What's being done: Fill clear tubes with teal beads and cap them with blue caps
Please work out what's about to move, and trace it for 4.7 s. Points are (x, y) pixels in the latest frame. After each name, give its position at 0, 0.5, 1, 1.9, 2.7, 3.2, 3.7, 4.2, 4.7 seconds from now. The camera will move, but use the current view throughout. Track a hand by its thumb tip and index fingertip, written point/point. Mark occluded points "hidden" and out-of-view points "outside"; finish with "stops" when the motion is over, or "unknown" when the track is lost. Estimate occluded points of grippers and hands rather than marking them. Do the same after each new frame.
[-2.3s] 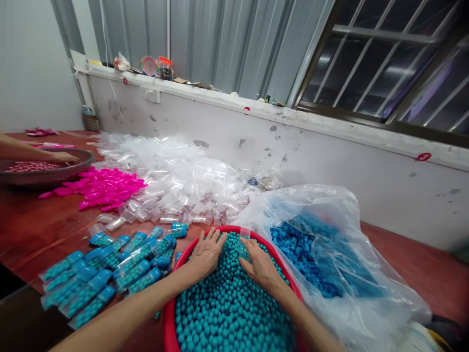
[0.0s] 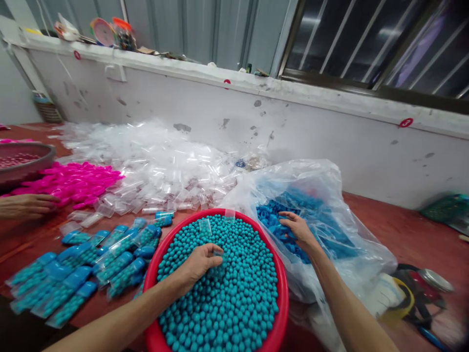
clear plastic tube: (215, 262) (226, 260) (217, 262) (213, 272) (210, 271) (211, 267) (211, 269) (207, 275) (212, 270)
handful of blue caps: (284, 223) (238, 235) (236, 238) stops
left hand: (225, 261)/(224, 255) (232, 264)/(229, 262) (228, 259)/(229, 252) (222, 267)/(224, 261) (217, 263)/(217, 257) (217, 263)/(219, 252) (218, 264)/(220, 245) (216, 263)/(218, 252) (216, 264)/(217, 246)
right hand: (280, 221)/(277, 214) (240, 238)/(231, 235) (242, 235)/(231, 232) (225, 269)/(220, 267) (236, 245)/(238, 244) (221, 258)/(212, 263) (225, 260)/(219, 269) (222, 272)/(214, 276) (218, 270)/(215, 249)

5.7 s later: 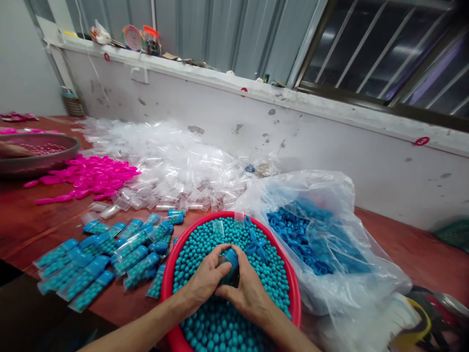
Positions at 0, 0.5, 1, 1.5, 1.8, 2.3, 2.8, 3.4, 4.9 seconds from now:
clear plastic tube: (228, 272) (224, 274) (183, 249) (169, 267) (158, 279) stops
clear plastic tube: (218, 229) (218, 229) (218, 229) (218, 249) (216, 256) (223, 258) (227, 265) stops
blue plastic cap: (230, 258) (227, 258) (193, 240) (175, 257) (162, 269) stops
left hand: (234, 265)/(236, 248) (229, 267)/(234, 256) (193, 242)/(196, 231) (195, 250)/(205, 241) (208, 260)/(219, 249) (226, 266)/(231, 262) (232, 275)/(236, 267) (235, 260)/(232, 260) (236, 264)/(237, 252)
right hand: (218, 290)/(229, 246) (216, 286)/(223, 256) (225, 250)/(230, 229) (218, 261)/(215, 252) (222, 283)/(215, 255) (235, 263)/(226, 249) (245, 279)/(242, 276) (251, 271)/(247, 272) (241, 258)/(232, 258)

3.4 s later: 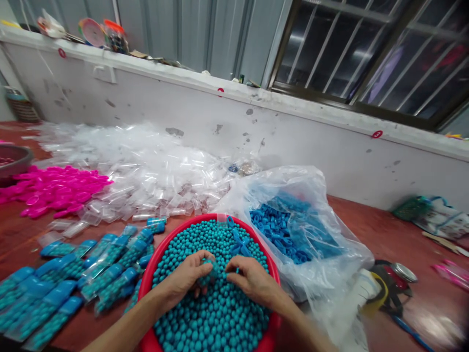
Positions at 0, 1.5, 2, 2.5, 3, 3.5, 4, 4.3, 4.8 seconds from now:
clear plastic tube: (207, 274) (209, 271) (204, 270) (206, 266) (203, 270) (157, 248) hidden hidden hidden
clear plastic tube: (221, 219) (221, 219) (221, 219) (221, 219) (221, 219) (221, 219) (219, 235) (216, 249) (210, 253)
blue plastic cap: hidden (216, 259) (209, 258) (212, 254) (207, 256) (168, 239) hidden hidden hidden
left hand: (216, 264)/(215, 263) (217, 267)/(219, 254) (214, 260)/(214, 251) (214, 259)/(213, 246) (212, 260)/(214, 252) (165, 245)/(170, 231) (169, 247)/(176, 235) (196, 257)/(203, 246) (212, 257)/(215, 251)
right hand: (234, 271)/(230, 273) (223, 261)/(214, 261) (218, 267)/(212, 272) (216, 260)/(211, 247) (197, 284)/(204, 253) (219, 243)/(220, 228) (219, 242)/(220, 237) (216, 258)/(216, 244) (218, 251)/(210, 245)

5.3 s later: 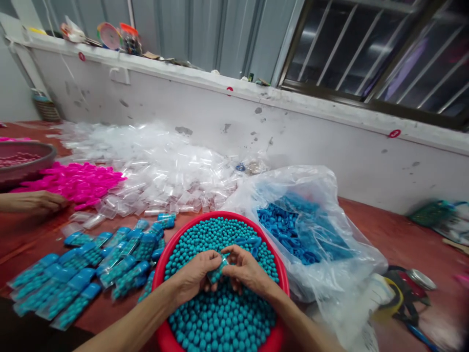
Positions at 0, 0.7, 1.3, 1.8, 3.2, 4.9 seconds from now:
blue plastic cap: (251, 242) (251, 242) (244, 239) (220, 256) (214, 257) hidden
left hand: (226, 256)/(222, 265) (224, 264)/(222, 264) (221, 260)/(223, 258) (221, 257)/(221, 256) (219, 265)/(222, 245) (173, 276)/(179, 253)
right hand: (221, 270)/(219, 255) (235, 269)/(234, 270) (241, 247)/(239, 248) (232, 261)/(223, 252) (216, 274)/(217, 249) (223, 264)/(222, 252)

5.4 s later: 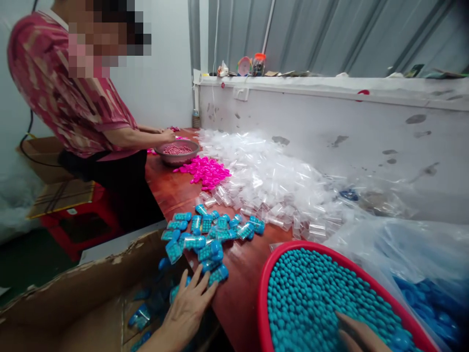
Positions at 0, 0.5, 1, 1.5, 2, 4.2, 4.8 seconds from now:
pile of capped tubes of teal beads: (205, 240) (212, 236) (212, 237) (200, 253) (199, 253) hidden hidden
left hand: (202, 297)/(218, 285) (216, 219)/(216, 208) (218, 226)/(219, 216) (195, 244)/(199, 235) (181, 226)/(179, 216) (200, 253)/(201, 248) (305, 291)/(307, 266)

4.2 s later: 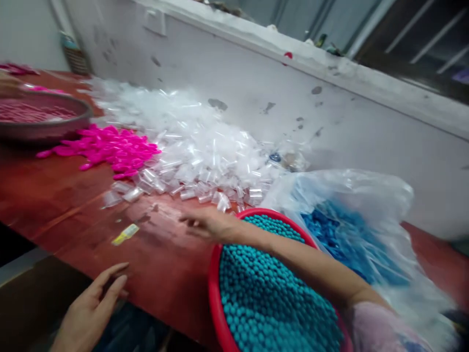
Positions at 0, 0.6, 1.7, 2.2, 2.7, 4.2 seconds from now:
bunch of empty clear tubes: hidden hidden (224, 192) (239, 193) (256, 204) (262, 244)
left hand: (125, 276)/(127, 266) (251, 261)/(251, 237) (207, 172)/(208, 180) (239, 177)/(246, 179) (265, 179)/(266, 178) (234, 193)/(233, 197)
right hand: (187, 233)/(177, 228) outside/(279, 297) (257, 172)/(250, 176) (257, 174)/(246, 181) (282, 182)/(271, 184) (241, 194)/(241, 196)

